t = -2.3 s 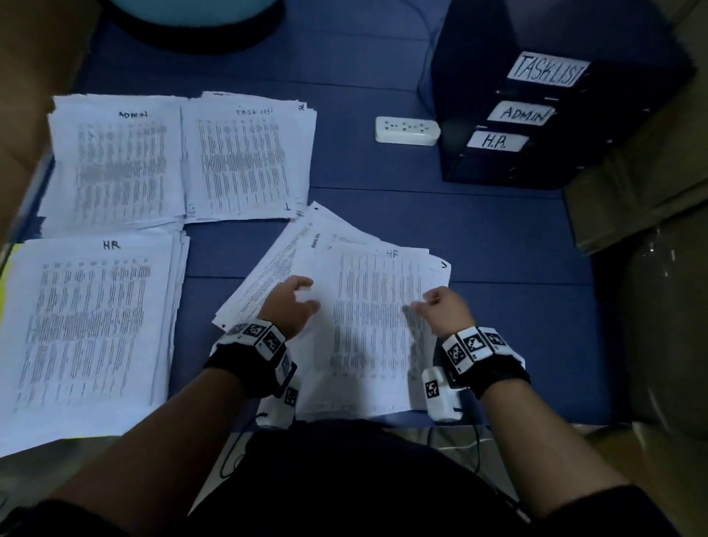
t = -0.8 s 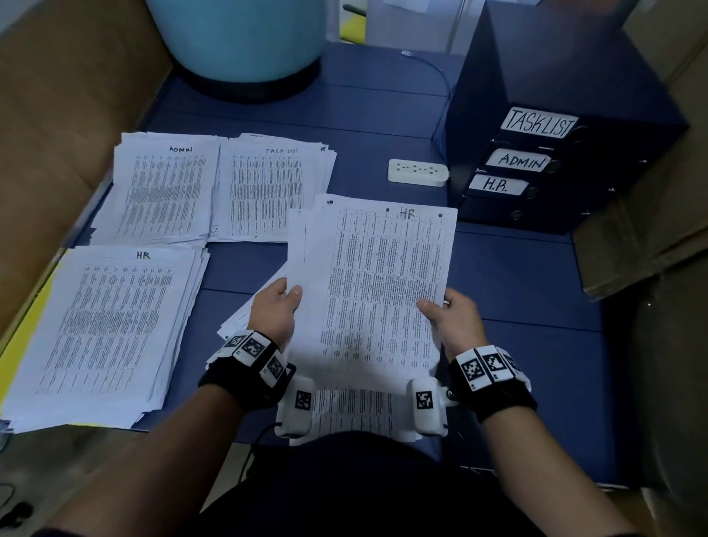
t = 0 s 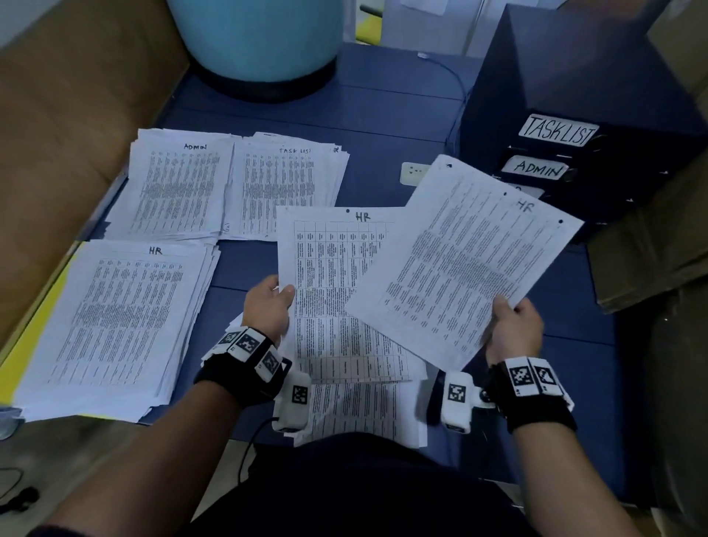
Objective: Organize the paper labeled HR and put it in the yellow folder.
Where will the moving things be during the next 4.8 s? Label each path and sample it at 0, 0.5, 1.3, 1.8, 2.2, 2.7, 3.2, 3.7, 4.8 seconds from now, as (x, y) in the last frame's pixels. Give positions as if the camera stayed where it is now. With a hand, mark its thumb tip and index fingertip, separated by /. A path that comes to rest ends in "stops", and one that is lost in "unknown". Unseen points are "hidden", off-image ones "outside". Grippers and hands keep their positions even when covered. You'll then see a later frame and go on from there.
printed sheets labeled HR: (426, 279) (351, 300) (138, 302) (124, 321) stops
printed sheets labeled HR: hidden hidden (328, 356) (328, 356) (328, 356) (344, 364) (342, 369) (356, 322) (385, 258)
left hand: (287, 286)/(294, 281) (282, 285)/(288, 298) (66, 336)/(59, 309) (105, 305)/(109, 285) (264, 315)/(274, 301) (311, 340)/(310, 319) (309, 336)/(306, 315) (294, 311)/(300, 307) (259, 258)/(269, 246)
right hand: (497, 296)/(492, 290) (409, 299)/(406, 295) (186, 315)/(182, 315) (204, 313)/(213, 322) (369, 333)/(376, 338) (384, 355)/(415, 349) (393, 352)/(397, 350) (417, 313)/(410, 302) (497, 284)/(490, 291)

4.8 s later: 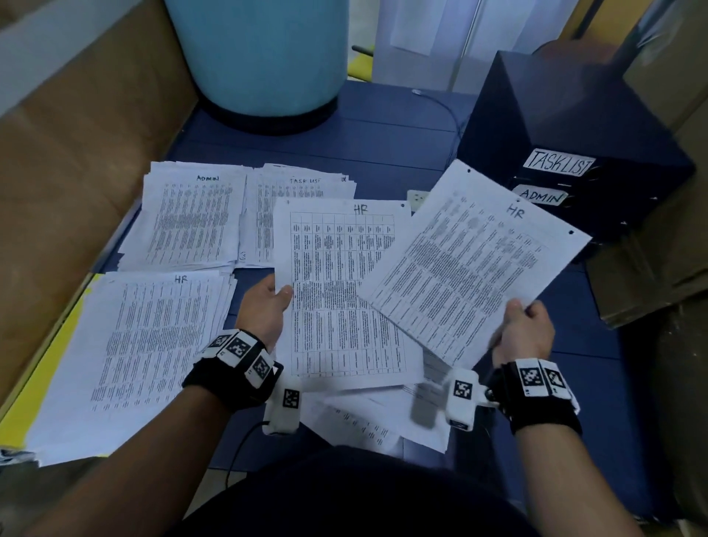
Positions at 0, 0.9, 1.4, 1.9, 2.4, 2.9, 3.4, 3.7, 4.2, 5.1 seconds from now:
printed sheets labeled HR: (415, 282) (219, 329) (140, 348) (125, 349) stops
printed sheet labeled Admin in black: hidden (295, 356) (295, 356) (295, 356) (374, 350) (396, 312) (278, 322) (256, 327) (254, 328) (295, 310)
printed sheet labeled Admin in red: hidden hidden hidden hidden hidden hidden hidden hidden (392, 346) (382, 289)
left hand: (287, 286)/(295, 274) (145, 338)/(144, 317) (69, 346)/(68, 327) (264, 336)/(268, 322) (317, 365)/(308, 339) (328, 322)/(301, 306) (220, 332)/(214, 321) (198, 344)/(191, 335) (203, 343)/(194, 334) (252, 317)/(249, 302)
right hand: (515, 304)/(511, 311) (269, 331)/(271, 325) (190, 340)/(201, 350) (366, 332)/(373, 331) (425, 331)/(427, 308) (440, 323)/(440, 324) (403, 337)/(414, 313) (414, 331)/(413, 317) (451, 329)/(453, 332) (406, 297)/(400, 296)

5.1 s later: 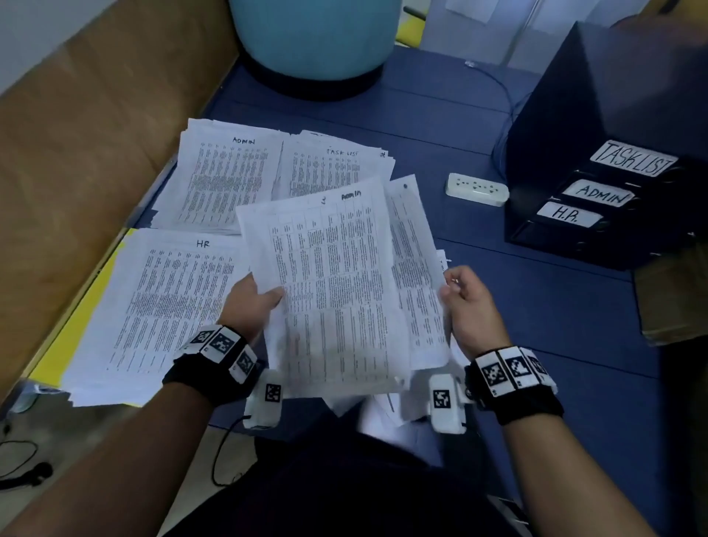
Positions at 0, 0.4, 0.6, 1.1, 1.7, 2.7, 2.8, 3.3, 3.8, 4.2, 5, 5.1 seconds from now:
printed sheet labeled Admin in black: (326, 288) (295, 289) (261, 264) (221, 183) (212, 192) stops
printed sheet labeled Admin in red: (418, 277) (268, 183) (234, 166) hidden hidden hidden hidden hidden hidden hidden hidden hidden
printed Admin sheets with a dark margin line: hidden (449, 315) (449, 315) (449, 315) (449, 315) (420, 325) (422, 309) (396, 294) (458, 276) (381, 284) (282, 232) (249, 222)
left hand: (282, 289)/(279, 274) (248, 272)/(252, 261) (208, 251)/(211, 251) (133, 255)/(133, 247) (175, 267)/(176, 259) (340, 323)/(335, 302) (350, 313)/(339, 290) (351, 286)/(345, 265) (313, 278)/(320, 258) (317, 281)/(325, 257) (213, 262)/(206, 227) (185, 254)/(176, 218)
right hand: (442, 288)/(438, 286) (365, 269)/(358, 265) (311, 265)/(314, 266) (257, 206)/(259, 205) (293, 237)/(301, 244) (483, 354)/(477, 349) (487, 347)/(481, 340) (459, 334)/(458, 325) (548, 332)/(550, 326) (448, 329)/(444, 316) (313, 284)/(309, 280) (295, 271)/(289, 260)

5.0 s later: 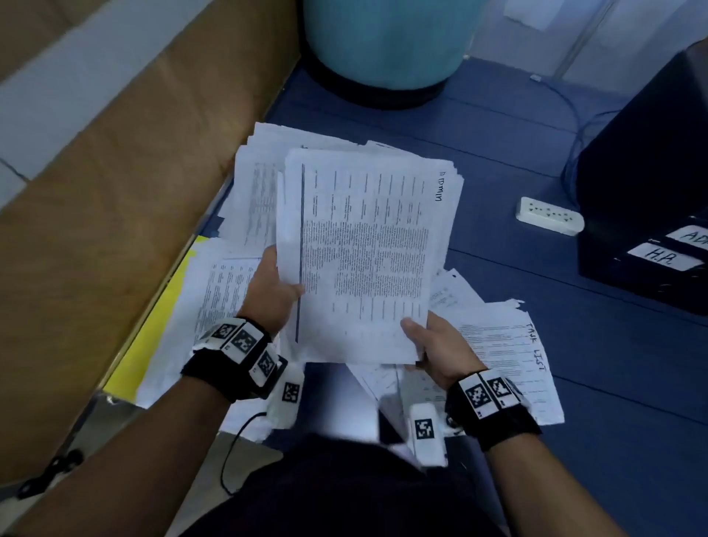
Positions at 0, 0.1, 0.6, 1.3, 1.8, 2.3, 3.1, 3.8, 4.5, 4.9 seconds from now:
printed Admin sheets with a dark margin line: (365, 257) (329, 242) (288, 200) stops
printed sheet labeled Task List: (503, 360) (503, 360) (503, 360) (489, 378) (563, 385) (554, 336) (410, 194) (454, 214) stops
bunch of Task List sheets: hidden hidden hidden (424, 412) (424, 412) (424, 412) (424, 412) (438, 368) (466, 350) (493, 335)
left hand: (306, 290)/(298, 251) (278, 280)/(268, 240) (215, 284)/(209, 259) (411, 347)/(408, 321) (429, 363)/(411, 331) (433, 318)/(430, 311) (330, 272)/(329, 256) (409, 332)/(404, 316) (464, 349)/(462, 348) (456, 329)/(463, 335)
right hand: (403, 318)/(394, 311) (382, 301)/(374, 287) (311, 218)/(331, 222) (515, 382)/(556, 377) (580, 369)/(575, 373) (565, 308)/(579, 290) (435, 250)/(429, 249) (510, 366)/(520, 381) (520, 373)/(528, 375) (559, 372)/(558, 359)

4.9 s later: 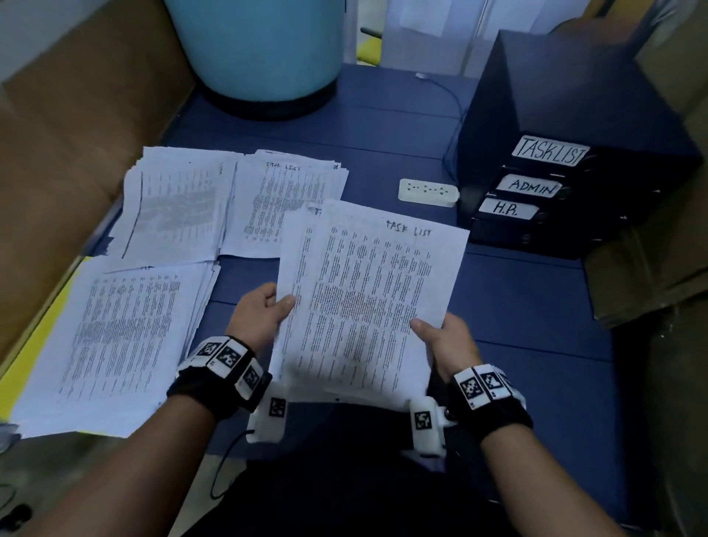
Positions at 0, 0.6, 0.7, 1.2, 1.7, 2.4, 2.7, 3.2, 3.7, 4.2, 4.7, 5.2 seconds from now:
bunch of Task List sheets: (367, 304) (384, 285) (377, 284) (344, 296) (460, 264) (355, 293) (349, 294) (418, 276) (358, 296) (333, 270) (301, 241) (296, 220)
left hand: (293, 297)/(297, 299) (248, 291)/(253, 272) (247, 288)/(251, 271) (250, 280)/(250, 258) (236, 283)/(217, 223) (269, 269)/(263, 293) (265, 276)/(260, 287) (253, 266)/(259, 273) (291, 270)/(284, 282) (267, 258)/(256, 225) (223, 257)/(213, 227) (230, 249)/(234, 229)
right hand: (411, 325)/(407, 313) (465, 312)/(461, 325) (447, 312)/(441, 310) (384, 312)/(382, 296) (477, 302)/(482, 299) (395, 312)/(392, 293) (392, 311)/(389, 298) (484, 307)/(484, 303) (399, 311)/(400, 296) (353, 296)/(359, 288) (326, 266)/(327, 253) (318, 219)/(336, 226)

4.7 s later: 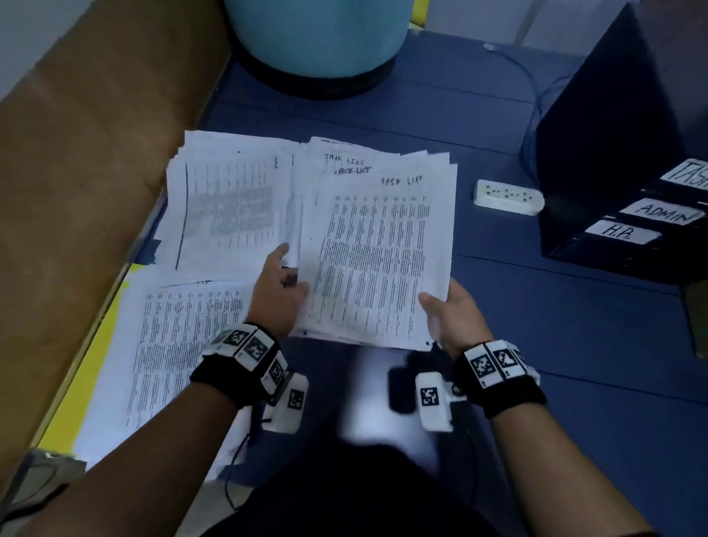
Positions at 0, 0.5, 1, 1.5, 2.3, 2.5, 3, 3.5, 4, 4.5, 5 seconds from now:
bunch of Task List sheets: (374, 252) (352, 214) (350, 208) (392, 245) (450, 377) (454, 388) (496, 388) (507, 373) (452, 395) (484, 377) (486, 392)
thick Task List paper stack: hidden hidden (350, 208) (392, 245) (450, 377) (454, 388) (498, 374) (508, 356) (454, 388) (486, 370) (488, 385)
left hand: (304, 282)/(290, 245) (302, 266)/(305, 242) (326, 287)/(327, 258) (329, 287)/(331, 264) (397, 366)/(376, 318) (388, 380)/(380, 329) (403, 365)/(358, 304) (412, 355)/(398, 294) (380, 371)/(355, 301) (395, 333)/(390, 309) (415, 383)/(390, 293)
right hand: (418, 294)/(416, 276) (393, 228)/(410, 234) (384, 214)/(399, 223) (423, 260)/(424, 249) (523, 369)/(515, 374) (513, 383)/(506, 371) (554, 417)/(546, 391) (593, 436)/(601, 410) (519, 425)/(567, 390) (573, 382)/(614, 371) (611, 363)/(606, 355)

